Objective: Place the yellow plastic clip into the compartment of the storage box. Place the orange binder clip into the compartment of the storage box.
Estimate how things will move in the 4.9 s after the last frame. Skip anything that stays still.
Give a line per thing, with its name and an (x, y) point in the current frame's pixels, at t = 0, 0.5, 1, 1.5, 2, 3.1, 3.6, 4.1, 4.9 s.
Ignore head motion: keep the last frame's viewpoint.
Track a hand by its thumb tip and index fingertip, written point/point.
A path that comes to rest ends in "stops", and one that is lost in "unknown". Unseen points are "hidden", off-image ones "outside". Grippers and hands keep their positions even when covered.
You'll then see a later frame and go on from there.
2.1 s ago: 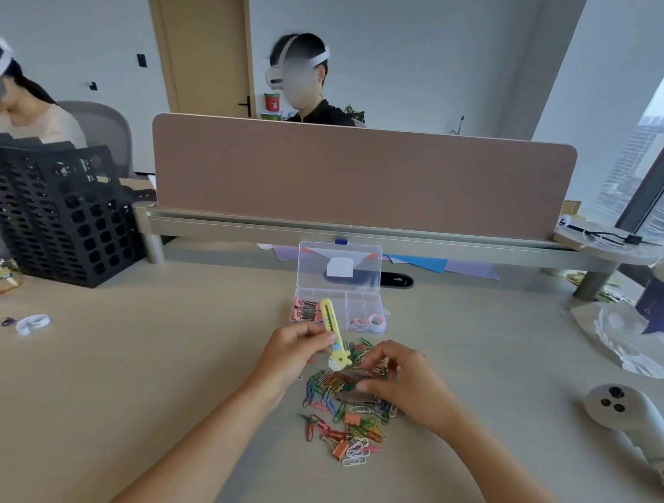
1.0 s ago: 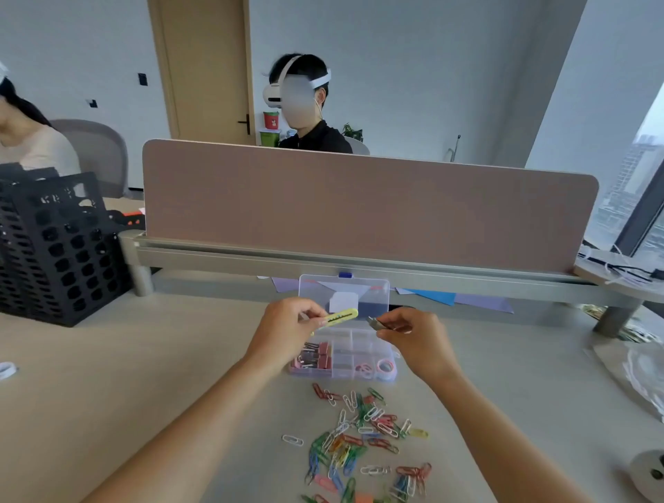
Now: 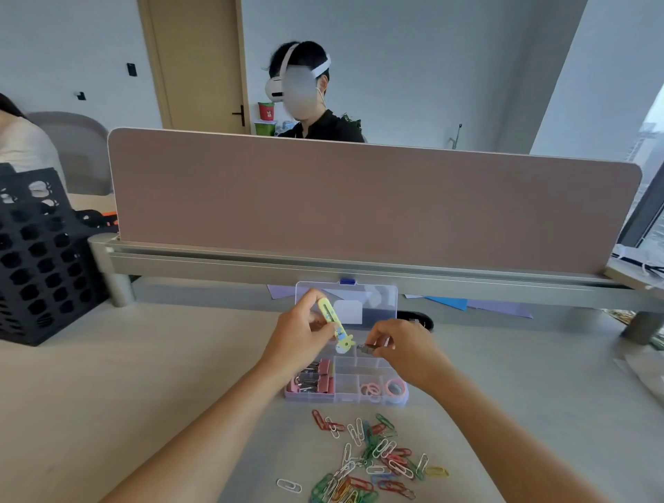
yellow plastic clip with flower: (335, 325) (329, 336) (331, 352) (336, 355) (331, 356) stops
slim metal clip: (369, 347) (374, 352) (376, 355) (375, 360) stops
orange binder clip: outside outside outside outside outside outside outside (333, 410) (338, 374)
orange binder clip: outside outside outside outside outside hidden outside (391, 417) (353, 366)
pile of colorful paper clips: (365, 462) (365, 462) (365, 462) (365, 462) (365, 462) (361, 493) (368, 497) stops
left hand: (337, 324)/(330, 315) (326, 330)/(322, 330) (306, 334)/(322, 339) (314, 346)/(340, 346) (300, 419)/(324, 402) outside outside (336, 423)/(340, 404) (343, 371)/(347, 362)
right hand: (374, 348)/(368, 347) (391, 346)/(371, 349) (398, 339)/(377, 346) (390, 358)/(373, 357) (409, 429)/(389, 417) outside outside (392, 427)/(385, 416) (362, 367)/(355, 364)

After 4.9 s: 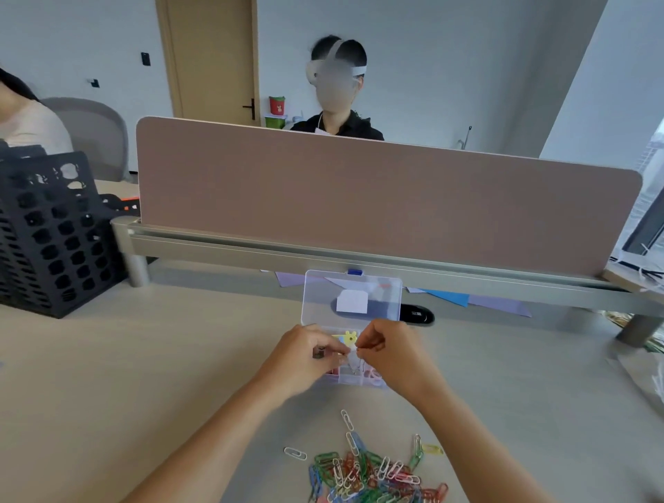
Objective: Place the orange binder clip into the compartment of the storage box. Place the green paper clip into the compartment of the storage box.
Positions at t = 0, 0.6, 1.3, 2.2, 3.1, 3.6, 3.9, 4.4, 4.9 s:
orange binder clip: (343, 357) (342, 357) (345, 365) (341, 367) (347, 373) stops
orange binder clip: (358, 351) (351, 355) (349, 364) (344, 369) (349, 374) stops
pile of colorful paper clips: (368, 474) (368, 474) (368, 474) (368, 474) (367, 479) (363, 500) outside (358, 493) (359, 485)
left hand: (348, 354)/(352, 346) (349, 349)/(352, 346) (349, 357)/(347, 350) (318, 346)/(342, 349) (339, 432)/(351, 398) (338, 471)/(360, 440) outside/(399, 476) (309, 443)/(323, 426) outside/(351, 430)
right hand: (367, 351)/(360, 348) (354, 351)/(347, 352) (360, 355)/(342, 347) (371, 365)/(337, 357) (415, 451)/(396, 418) (387, 466)/(368, 438) outside/(372, 465) outside/(400, 448) outside/(367, 446)

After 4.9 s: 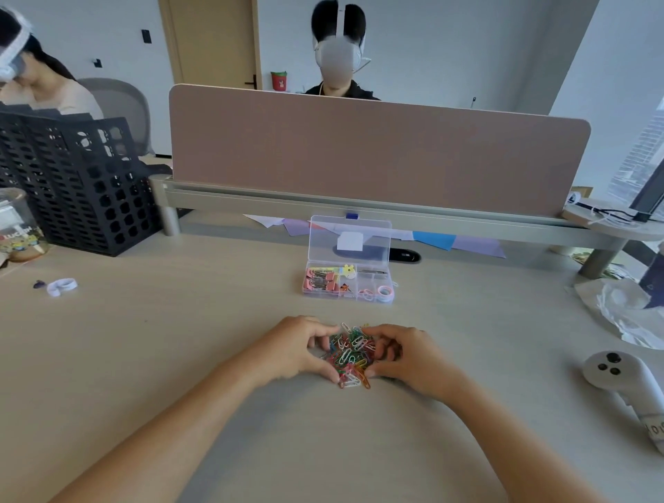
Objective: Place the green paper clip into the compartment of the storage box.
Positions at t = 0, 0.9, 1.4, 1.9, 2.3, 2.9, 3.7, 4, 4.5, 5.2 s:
pile of colorful paper clips: (352, 355) (349, 355) (352, 344) (354, 335) (355, 349) stops
small bunch of colorful paper clips: hidden hidden hidden hidden (334, 313) (345, 276) (361, 273) (358, 274) stops
small bunch of colorful paper clips: hidden hidden hidden hidden (375, 318) (382, 310) (390, 284) (383, 264) (368, 270) (372, 271)
left hand: (342, 379)/(347, 321) (327, 359)/(333, 311) (350, 352)/(354, 327) (347, 328)/(341, 324) (341, 315)/(342, 311) (349, 277)/(347, 273) (366, 275)/(364, 275) (359, 276)/(360, 273) (363, 259)/(360, 260) (358, 271)/(359, 269)
right hand: (363, 372)/(358, 329) (361, 378)/(362, 323) (354, 350)/(354, 328) (368, 330)/(364, 326) (370, 326)/(370, 323) (381, 321)/(380, 318) (390, 295)/(392, 294) (384, 271)/(386, 270) (363, 275)/(367, 274) (371, 278)/(371, 274)

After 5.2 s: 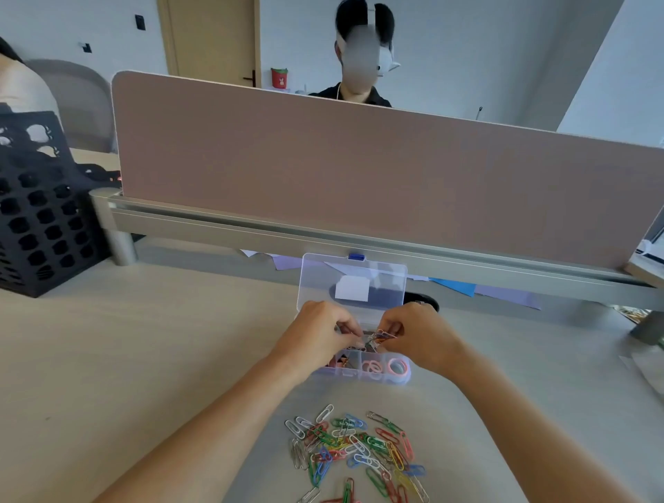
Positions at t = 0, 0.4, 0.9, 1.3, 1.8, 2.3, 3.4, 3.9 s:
small bunch of colorful paper clips: (358, 338) (365, 341) (375, 350) stops
small bunch of colorful paper clips: (381, 336) (380, 339) (389, 353) stops
left hand: (363, 337)/(363, 333) (364, 333)/(374, 331) (356, 328)/(380, 336) (326, 388)/(351, 383) (311, 445)/(326, 407) (335, 485)/(334, 461) outside/(330, 414) (343, 500)/(346, 425)
right hand: (379, 345)/(380, 339) (392, 339)/(383, 334) (409, 341)/(391, 334) (420, 428)/(395, 409) (427, 486)/(400, 436) (369, 494)/(376, 467) (383, 497)/(380, 418) outside/(351, 434)

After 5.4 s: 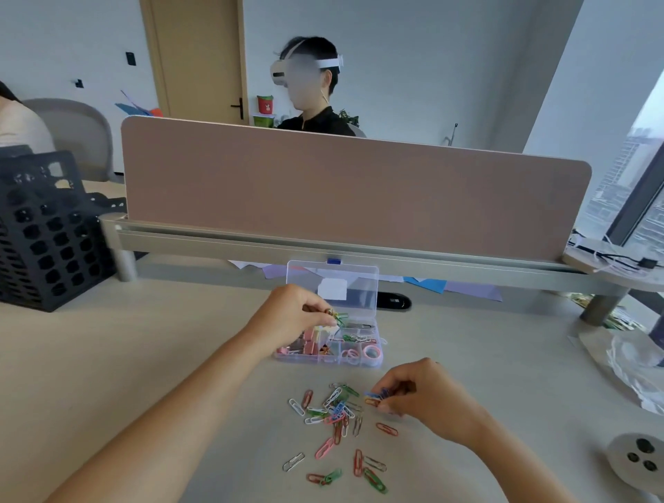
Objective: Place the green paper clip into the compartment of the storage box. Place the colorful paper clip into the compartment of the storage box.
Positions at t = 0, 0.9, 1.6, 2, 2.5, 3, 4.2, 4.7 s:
bunch of mostly green paper clips: (335, 318) (341, 333) (330, 332) (333, 334) (334, 336) (349, 338) (340, 339) (340, 339)
bunch of blue and orange paper clips: (377, 397) (362, 322) (343, 331) (346, 333) (346, 337) (355, 340) stops
left hand: (336, 322)/(335, 321) (341, 334)/(340, 324) (331, 332)/(334, 325) (336, 331)/(337, 326) (337, 331)/(339, 328) (334, 330)/(357, 332) (321, 327)/(343, 325) (291, 397)/(300, 413)
right hand: (382, 411)/(376, 404) (367, 331)/(363, 324) (349, 332)/(338, 330) (354, 335)/(344, 330) (355, 334)/(340, 334) (374, 324)/(358, 328) (374, 346)/(352, 339) (346, 409)/(332, 401)

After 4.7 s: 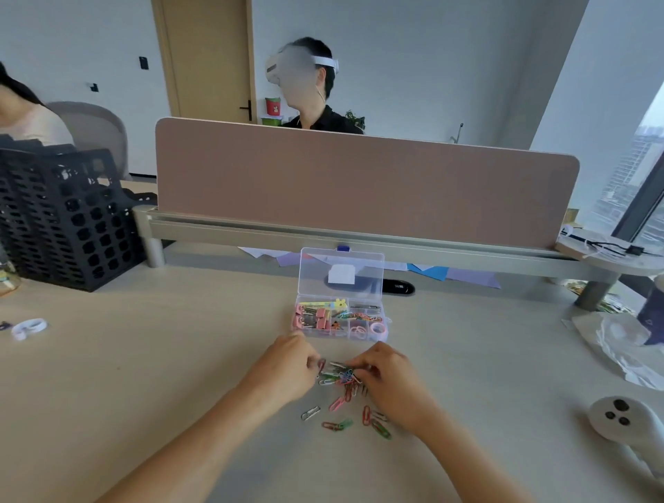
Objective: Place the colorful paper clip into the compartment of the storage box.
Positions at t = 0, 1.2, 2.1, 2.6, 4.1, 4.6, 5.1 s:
pile of colorful paper clips: (343, 383) (341, 397) (338, 398) (343, 402) (342, 398) stops
bunch of mostly green paper clips: hidden hidden hidden hidden hidden (328, 386) (333, 322)
bunch of green and blue paper clips: hidden hidden hidden hidden hidden (355, 388) (378, 350)
left hand: (309, 359)/(316, 374) (311, 358)/(320, 346) (322, 419)/(333, 368) (335, 380)/(344, 358) (339, 409)/(332, 392) (329, 387)/(337, 379) (338, 328)/(337, 325)
right hand: (356, 370)/(344, 364) (373, 372)/(365, 370) (345, 404)/(343, 375) (366, 386)/(356, 371) (337, 415)/(334, 380) (349, 390)/(344, 382) (375, 358)/(379, 362)

